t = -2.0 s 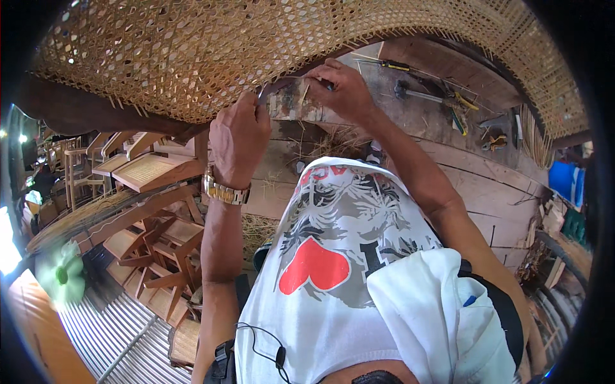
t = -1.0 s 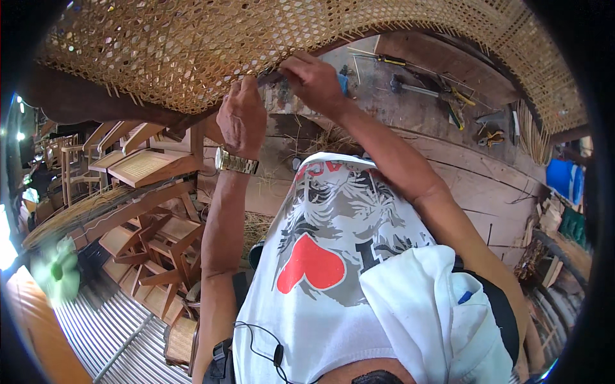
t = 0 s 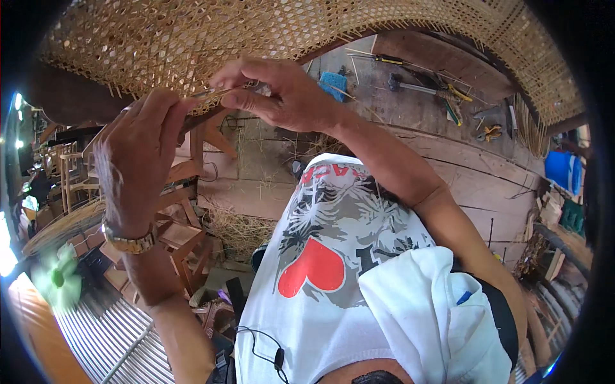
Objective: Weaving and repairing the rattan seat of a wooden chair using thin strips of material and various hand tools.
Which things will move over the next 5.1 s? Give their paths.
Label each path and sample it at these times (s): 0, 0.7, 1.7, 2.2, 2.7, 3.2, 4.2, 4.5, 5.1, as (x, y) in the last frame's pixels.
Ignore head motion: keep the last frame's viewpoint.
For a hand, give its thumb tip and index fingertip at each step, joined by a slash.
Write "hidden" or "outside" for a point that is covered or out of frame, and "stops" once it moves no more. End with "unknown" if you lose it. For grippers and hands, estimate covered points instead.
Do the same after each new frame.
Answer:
small metal weaving tool: (200, 94) (248, 78) (208, 89) (182, 98) (246, 70) (237, 70) (217, 70) (238, 69) (186, 99)
thin rattan strip: (213, 92) (275, 67) (261, 71) (198, 96) (274, 62) (259, 64) (254, 63) (264, 61) (246, 65)
left hand: (185, 106)/(169, 109) (244, 82)/(238, 87) (239, 79)/(225, 90) (182, 107)/(173, 111) (238, 79)/(235, 82) (243, 74)/(239, 75) (210, 80)/(204, 87) (232, 84)/(229, 82) (238, 70)/(227, 80)
right hand: (241, 101)/(235, 83) (294, 69)/(295, 64) (270, 77)/(274, 67) (224, 102)/(219, 87) (293, 59)/(293, 53) (272, 66)/(274, 61) (268, 56)/(272, 51) (284, 58)/(288, 55) (261, 63)/(263, 58)

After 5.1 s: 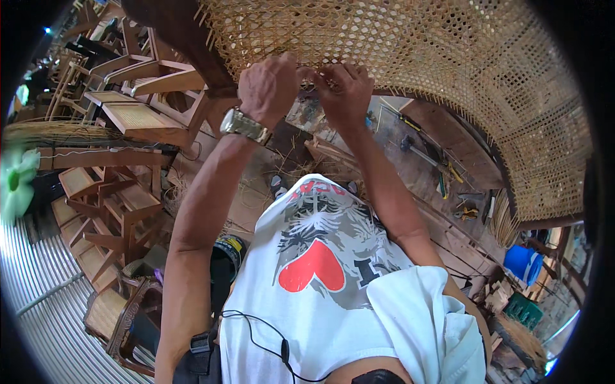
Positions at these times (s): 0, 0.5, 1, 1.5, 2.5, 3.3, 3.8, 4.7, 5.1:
small metal weaving tool: (251, 67) (194, 72) hidden hidden (268, 46) (280, 56) hidden hidden hidden
thin rattan strip: (308, 69) (266, 59) (311, 64) (311, 63) (289, 54) (294, 56) (253, 66) (259, 43) (194, 31)
left hand: (301, 70)/(284, 72) (226, 64)/(201, 69) (276, 71)/(275, 66) (284, 66)/(279, 67) (263, 53)/(246, 51) (275, 63)/(267, 63) (155, 49)/(149, 47) (201, 37)/(206, 36) (197, 51)/(197, 53)
right hand: (321, 75)/(325, 72) (294, 78)/(298, 65) (331, 75)/(333, 71) (324, 73)/(328, 69) (302, 64)/(303, 55) (304, 64)/(309, 63) (299, 86)/(309, 73) (275, 44)/(275, 43) (225, 37)/(226, 35)

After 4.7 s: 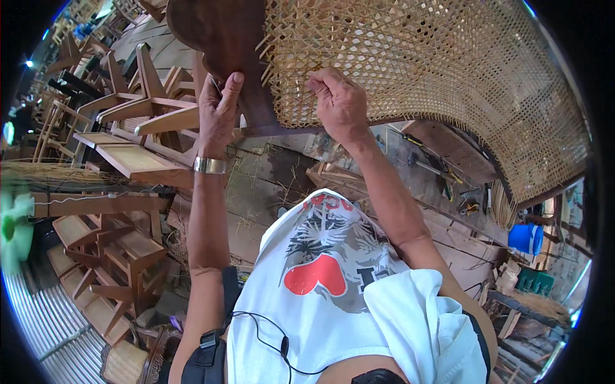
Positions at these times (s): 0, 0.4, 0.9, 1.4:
small metal weaving tool: hidden hidden (283, 101) (299, 91)
thin rattan strip: (296, 80) (241, 63) (337, 91) (325, 95)
left hand: (236, 71)/(236, 70) (222, 86)/(220, 88) (279, 109)/(275, 106) (294, 94)/(283, 94)
right hand: (311, 81)/(312, 81) (274, 74)/(276, 72) (356, 100)/(356, 98) (345, 101)/(347, 98)

